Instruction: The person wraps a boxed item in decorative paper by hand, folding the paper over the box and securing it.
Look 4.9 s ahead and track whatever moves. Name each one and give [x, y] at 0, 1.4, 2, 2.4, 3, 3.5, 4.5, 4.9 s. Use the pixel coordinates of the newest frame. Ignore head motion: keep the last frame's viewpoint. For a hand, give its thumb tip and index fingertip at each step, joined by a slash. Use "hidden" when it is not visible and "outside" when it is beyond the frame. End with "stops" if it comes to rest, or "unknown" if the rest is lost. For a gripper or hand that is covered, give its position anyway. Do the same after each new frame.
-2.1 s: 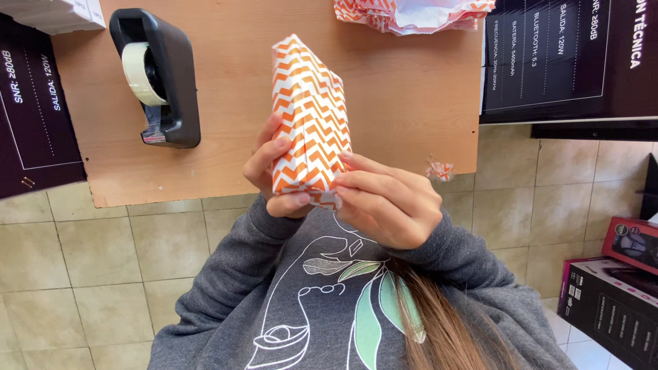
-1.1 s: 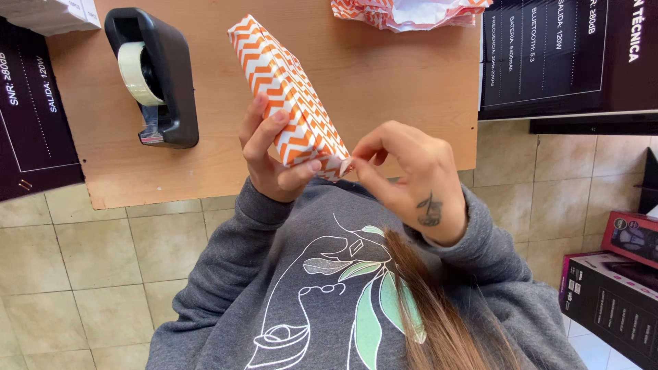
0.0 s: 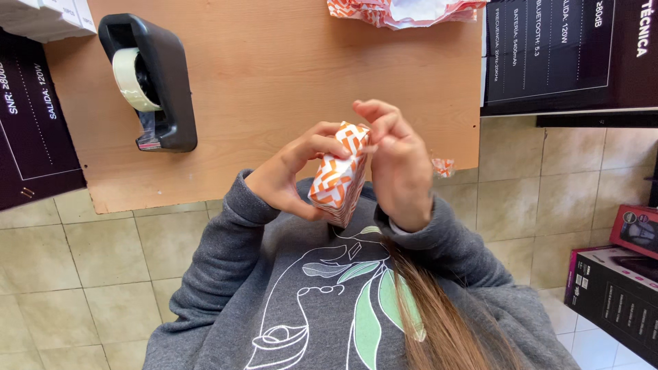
box wrapped in orange and white chevron paper: [339, 173] [331, 139] [321, 147] [333, 151] [335, 133] [334, 127] [358, 143] [356, 140]
left hand: [331, 223]/[346, 154] [291, 147]/[300, 97] [335, 143]/[328, 116] [341, 148]/[323, 123] [337, 133]/[321, 124] [336, 124]/[326, 124] [361, 146]/[354, 145] [355, 139]/[347, 142]
right hand: [378, 137]/[376, 143] [378, 172]/[379, 128] [346, 152]/[334, 128] [358, 151]/[347, 130] [359, 153]/[355, 126] [353, 156]/[354, 126] [362, 132]/[346, 102] [364, 119]/[359, 89]

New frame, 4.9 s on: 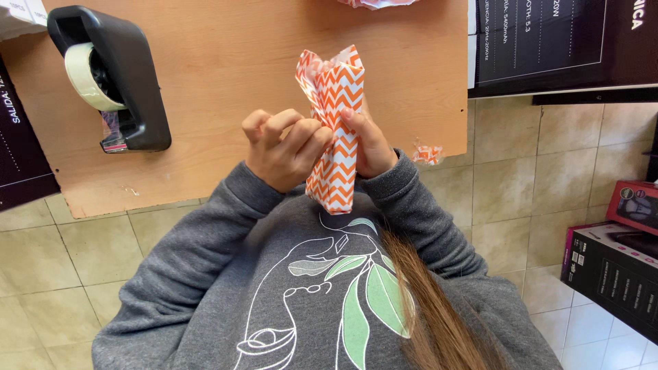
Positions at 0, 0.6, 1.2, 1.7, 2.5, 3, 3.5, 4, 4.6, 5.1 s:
box wrapped in orange and white chevron paper: [335, 132] [350, 110] [481, 119] [551, 229] [376, 141] [317, 136] [321, 156] [327, 141] [301, 150] [311, 158]
small scrap of clear tape with orange paper: hidden hidden [363, 138] [412, 154] hidden hidden hidden hidden hidden hidden
left hand: [331, 132]/[323, 135] [334, 138]/[324, 133] [354, 136]/[347, 144] [406, 155]/[396, 150] [382, 184]/[392, 130] [312, 142]/[304, 123] [325, 153]/[296, 147] [336, 148]/[317, 130] [329, 126]/[319, 129] [321, 118]/[320, 126]
right hand: [344, 108]/[338, 77] [359, 107]/[380, 72] [526, 124]/[488, 82] [588, 249]/[576, 210] [396, 89]/[335, 94] [342, 135]/[314, 127] [354, 138]/[349, 115] [351, 143]/[351, 129] [331, 149]/[337, 129] [347, 153]/[344, 137]

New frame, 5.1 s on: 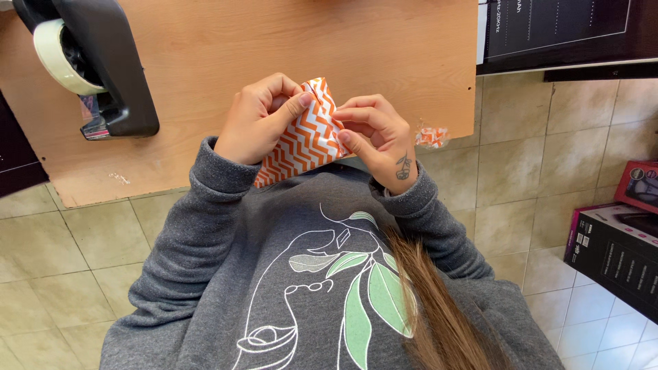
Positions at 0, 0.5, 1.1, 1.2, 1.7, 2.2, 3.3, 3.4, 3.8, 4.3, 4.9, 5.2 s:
box wrapped in orange and white chevron paper: [300, 139] [307, 148] [302, 160] [304, 160] [306, 158] [319, 119] [318, 114] [319, 113] [315, 120] [316, 123] [332, 145] [328, 129]
left hand: [310, 95]/[309, 104] [312, 96]/[316, 115] [319, 112]/[320, 131] [317, 107]/[318, 128] [317, 108]/[319, 124] [334, 135]/[302, 98] [335, 142]/[315, 95] [331, 143]/[315, 99] [327, 149]/[318, 112] [327, 150]/[321, 115] [334, 155]/[340, 116] [331, 151]/[325, 110]
right hand: [337, 133]/[335, 115] [332, 130]/[326, 110] [329, 145]/[337, 139] [331, 150]/[326, 132] [325, 167]/[328, 149] [341, 134]/[352, 127] [338, 125]/[347, 118] [339, 125]/[347, 121] [344, 122]/[345, 126] [350, 121]/[350, 125] [367, 122]/[364, 136] [396, 97]/[366, 101]

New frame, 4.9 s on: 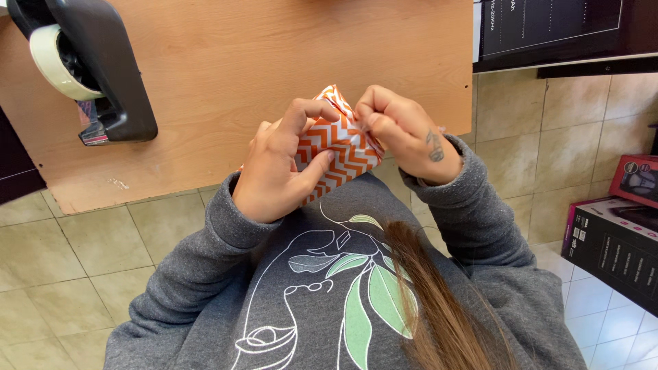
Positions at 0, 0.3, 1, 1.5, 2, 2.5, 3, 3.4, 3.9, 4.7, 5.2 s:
box wrapped in orange and white chevron paper: [331, 144] [326, 128] [338, 119] [358, 161] [358, 171] [356, 179] [360, 175] [360, 177] [358, 177] [328, 104] [309, 142]
left hand: [333, 154]/[339, 115] [330, 151]/[323, 110] [318, 129]/[298, 122] [329, 133]/[333, 110] [317, 134]/[315, 142] [313, 136]/[314, 142] [333, 149]/[333, 132] [325, 134]/[327, 135] [326, 132]/[319, 135] [343, 147]/[295, 58] [313, 178]/[313, 92]
right hand: [365, 121]/[362, 135] [393, 95]/[363, 100] [346, 122]/[369, 69] [352, 138]/[333, 87] [342, 138]/[321, 104] [337, 152]/[318, 112] [341, 139]/[327, 94] [344, 136]/[335, 84] [342, 136]/[335, 86] [351, 131]/[399, 84] [367, 165]/[345, 119]

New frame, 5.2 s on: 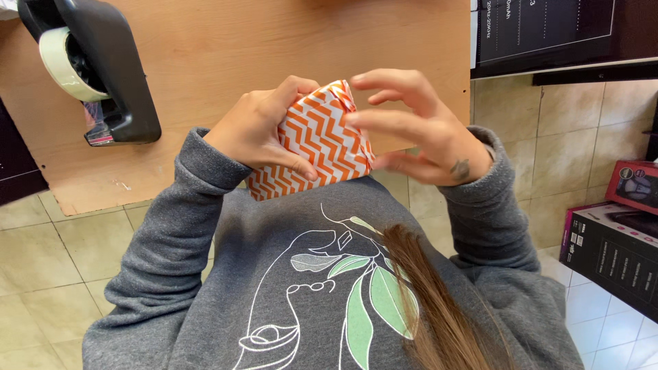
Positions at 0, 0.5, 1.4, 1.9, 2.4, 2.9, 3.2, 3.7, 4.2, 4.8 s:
box wrapped in orange and white chevron paper: [314, 144] [308, 146] [307, 153] [327, 131] [336, 100] [304, 121] [275, 107] stops
left hand: [317, 179]/[317, 95] [309, 184]/[307, 99] [320, 150]/[298, 109] [346, 156]/[297, 99] [343, 131]/[292, 93] [325, 102]/[305, 90] [341, 112]/[342, 83] [340, 126]/[345, 93] [323, 115]/[319, 80] [315, 138]/[325, 69]
right hand: [372, 165]/[350, 120] [351, 158]/[348, 142] [361, 145]/[361, 155] [398, 137]/[385, 144] [376, 130]/[412, 113] [345, 119]/[348, 110] [338, 111]/[338, 112] [343, 111]/[340, 112] [424, 138]/[430, 139] [341, 99]/[350, 93]

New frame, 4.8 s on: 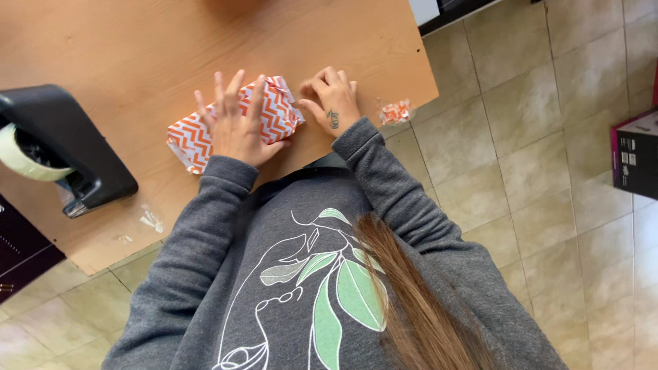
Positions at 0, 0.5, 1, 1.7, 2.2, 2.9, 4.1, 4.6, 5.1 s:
box wrapped in orange and white chevron paper: [234, 123] [243, 125] [269, 148] [264, 141] [266, 134] [254, 124] [266, 138] [257, 121] [237, 116]
strip of clear tape: hidden hidden hidden hidden [289, 143] [293, 142] [298, 147] [296, 142] [382, 104]
left hand: [281, 147]/[263, 78] [277, 113]/[235, 47] [270, 118]/[271, 115] [276, 125]/[271, 122] [276, 132]/[274, 129] [280, 142]/[276, 138] [269, 141]/[262, 149] [272, 136]/[267, 142] [236, 126]/[236, 126]
right hand: [295, 100]/[304, 91] [290, 112]/[290, 110] [296, 125]/[277, 80] [272, 130]/[273, 127] [285, 134]/[284, 132] [310, 135]/[304, 103] [324, 108]/[308, 93] [295, 141]/[300, 139] [399, 99]/[404, 115]

